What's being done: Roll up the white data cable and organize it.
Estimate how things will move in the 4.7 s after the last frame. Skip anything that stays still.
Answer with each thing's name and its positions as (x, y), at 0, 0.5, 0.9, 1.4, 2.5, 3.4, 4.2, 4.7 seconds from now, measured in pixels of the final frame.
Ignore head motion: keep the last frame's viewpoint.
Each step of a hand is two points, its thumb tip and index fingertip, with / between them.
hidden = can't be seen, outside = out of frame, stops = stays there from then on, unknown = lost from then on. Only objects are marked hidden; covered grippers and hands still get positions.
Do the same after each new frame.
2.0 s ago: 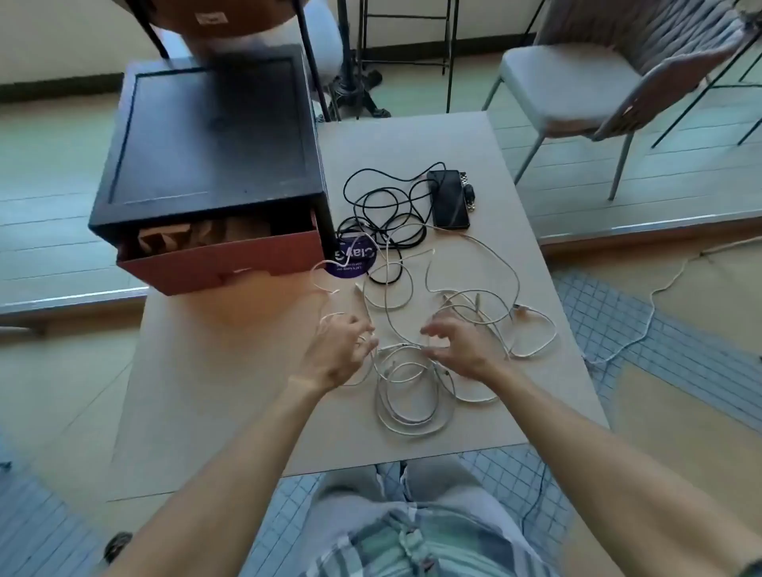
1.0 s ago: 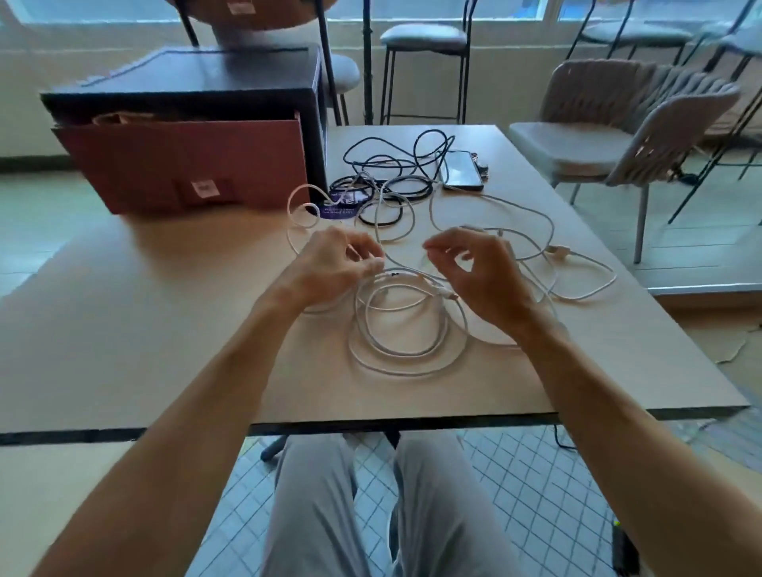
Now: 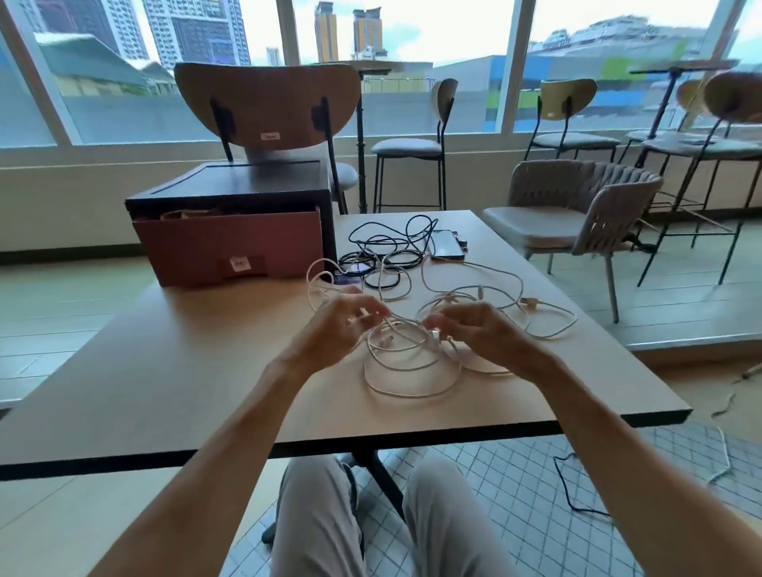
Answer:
white data cable: (407, 345) (406, 322) (417, 327) (414, 283) (369, 271) (359, 220) (362, 225) (369, 229)
left hand: (381, 321)/(390, 317) (375, 273)/(378, 270) (381, 408)/(390, 393) (383, 239)/(383, 239) (321, 243)/(324, 243) (357, 185)/(366, 189) (369, 212)/(367, 210) (382, 214)/(385, 218)
right hand: (431, 320)/(420, 324) (445, 239)/(434, 247) (456, 256)/(444, 263) (468, 249)/(453, 253) (421, 204)/(412, 207) (392, 154)/(377, 145) (393, 175)/(376, 174) (410, 176)/(404, 173)

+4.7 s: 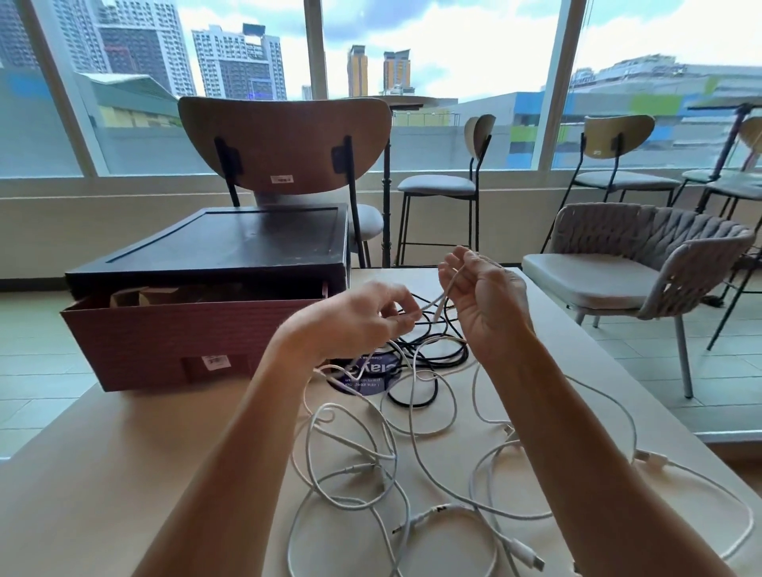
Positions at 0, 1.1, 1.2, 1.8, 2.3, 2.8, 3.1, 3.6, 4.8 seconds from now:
white data cable: (399, 333) (390, 285) (395, 281) (427, 293) (408, 296) (418, 273) (441, 256) (440, 274) (432, 251)
left hand: (419, 317)/(424, 320) (371, 254)/(381, 257) (377, 266)/(393, 256) (414, 310)/(426, 316) (377, 270)/(367, 273) (370, 262)/(380, 255) (381, 305)/(391, 281) (393, 302)/(409, 303) (387, 282)/(396, 284)
right hand: (461, 254)/(453, 251) (422, 249)/(398, 255) (431, 241)/(409, 242) (466, 243)/(445, 235) (417, 286)/(394, 304) (438, 253)/(409, 256) (460, 236)/(430, 220) (445, 253)/(422, 245) (456, 229)/(432, 223)

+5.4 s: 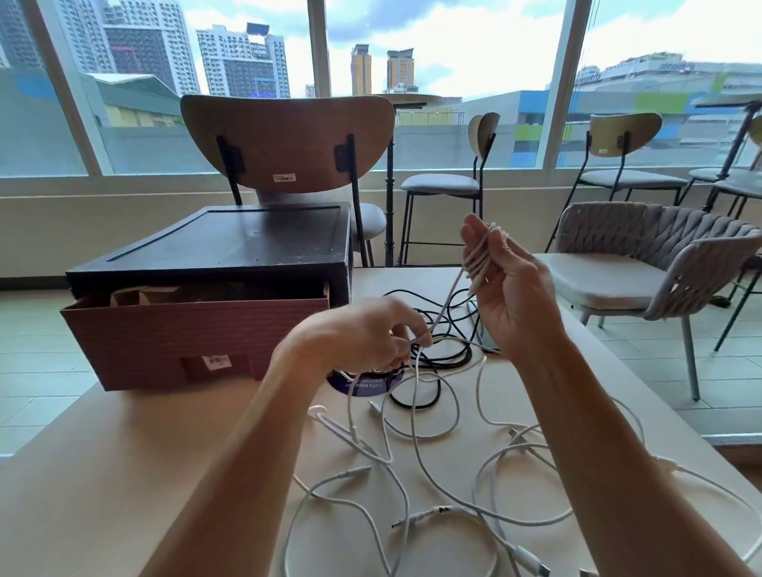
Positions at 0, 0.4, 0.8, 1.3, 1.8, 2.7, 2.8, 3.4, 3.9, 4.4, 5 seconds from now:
white data cable: (474, 264) (454, 268) (455, 277) (428, 301) (410, 306) (407, 295) (407, 295) (401, 300) (402, 300) (403, 302) (406, 310)
left hand: (407, 342)/(428, 346) (407, 284)/(410, 289) (415, 346)/(421, 345) (387, 306)/(396, 306) (367, 263)/(360, 263) (380, 278)/(396, 268) (382, 277)/(396, 263) (386, 279)/(388, 275) (387, 284)/(390, 277) (391, 284)/(397, 278) (395, 287)/(401, 279)
right hand: (488, 235)/(472, 223) (461, 253)/(440, 259) (469, 246)/(445, 247) (429, 281)/(411, 284) (411, 293)/(391, 310) (420, 275)/(388, 293) (419, 273)/(390, 291) (419, 274)/(418, 285) (432, 267)/(420, 260) (443, 275)/(428, 264) (421, 284)/(400, 280)

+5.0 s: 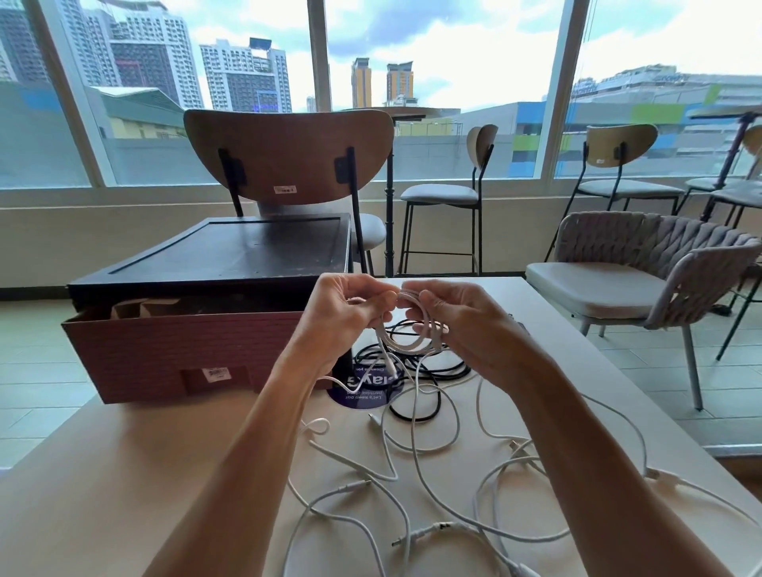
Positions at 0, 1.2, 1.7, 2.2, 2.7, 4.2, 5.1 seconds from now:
white data cable: (405, 322) (400, 327) (400, 329) (404, 327) (407, 326) (413, 303) (426, 302)
left hand: (394, 299)/(400, 291) (391, 306)/(388, 306) (395, 309)/(392, 311) (401, 308)/(395, 307) (381, 282)/(371, 286) (423, 300)/(415, 272) (451, 339)/(445, 327)
right hand: (420, 296)/(399, 292) (420, 314)/(404, 308) (421, 308)/(410, 317) (420, 303)/(411, 309) (422, 301)/(423, 302) (433, 283)/(426, 286) (445, 286)/(437, 282)

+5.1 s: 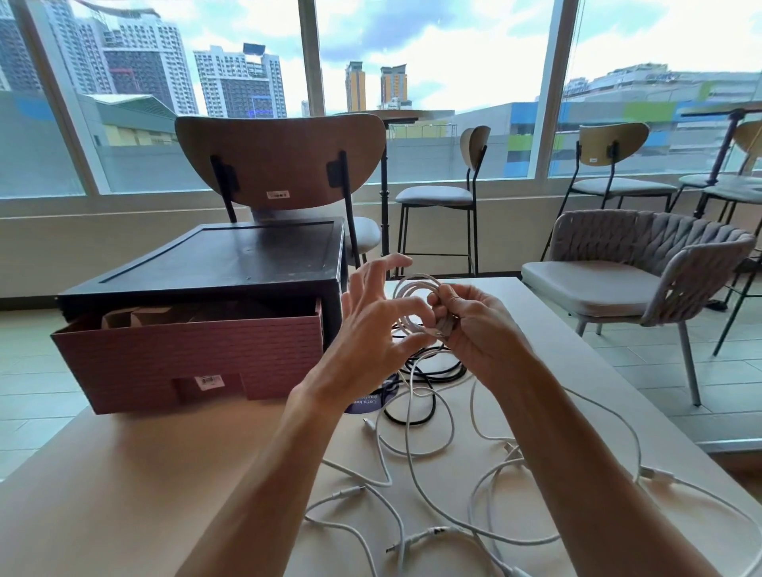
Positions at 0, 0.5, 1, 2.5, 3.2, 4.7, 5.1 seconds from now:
white data cable: (418, 305) (420, 313) (411, 306) (367, 290) (391, 320) (392, 315) (397, 305)
left hand: (443, 342)/(436, 329) (417, 394)/(425, 378) (390, 286)/(403, 289) (347, 272)/(356, 268) (386, 296)/(401, 304) (388, 297)/(380, 298) (380, 290)/(373, 293)
right hand: (437, 288)/(428, 284) (439, 291)/(437, 290) (426, 281)/(416, 275) (415, 289)/(416, 289) (412, 308)/(410, 304) (401, 311)/(396, 300) (412, 292)/(409, 287)

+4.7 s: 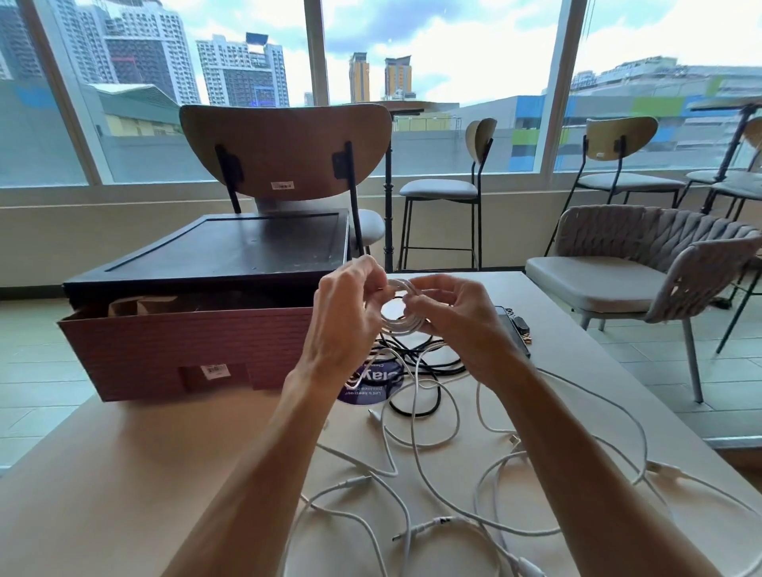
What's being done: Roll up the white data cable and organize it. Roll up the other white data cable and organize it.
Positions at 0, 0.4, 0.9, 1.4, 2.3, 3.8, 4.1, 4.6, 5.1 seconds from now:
white data cable: (399, 307) (407, 298) (431, 289) (423, 291) (431, 291) (128, 559) outside stops
left hand: (395, 289)/(388, 289) (387, 282)/(381, 284) (408, 281)/(408, 275) (400, 276)/(392, 273) (388, 276)/(405, 263) (190, 447)/(210, 448) (164, 459)/(177, 465) (226, 426)/(235, 411) (349, 461)/(352, 454)
right hand: (408, 302)/(404, 292) (419, 283)/(417, 279) (438, 278)/(433, 265) (431, 284)/(420, 269) (438, 283)/(439, 282) (224, 445)/(240, 446) (243, 478)/(227, 496) (300, 412)/(293, 408) (436, 468)/(412, 449)

